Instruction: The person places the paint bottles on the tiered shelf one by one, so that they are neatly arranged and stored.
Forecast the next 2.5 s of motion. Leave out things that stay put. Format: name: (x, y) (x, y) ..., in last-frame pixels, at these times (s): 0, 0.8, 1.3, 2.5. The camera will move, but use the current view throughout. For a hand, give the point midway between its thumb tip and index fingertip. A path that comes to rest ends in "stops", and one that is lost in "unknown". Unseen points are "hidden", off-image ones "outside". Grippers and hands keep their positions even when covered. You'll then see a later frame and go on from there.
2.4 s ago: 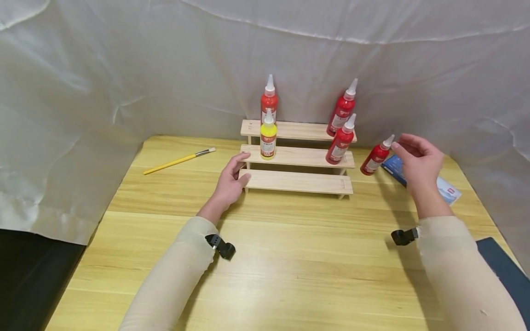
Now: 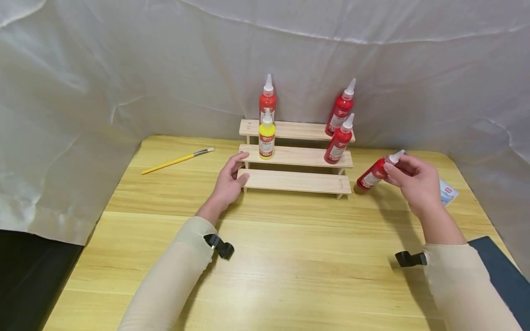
red paint bottle: (376, 174) (346, 174) (322, 170) (301, 170)
right hand: (387, 161) (355, 162) (330, 158) (305, 158)

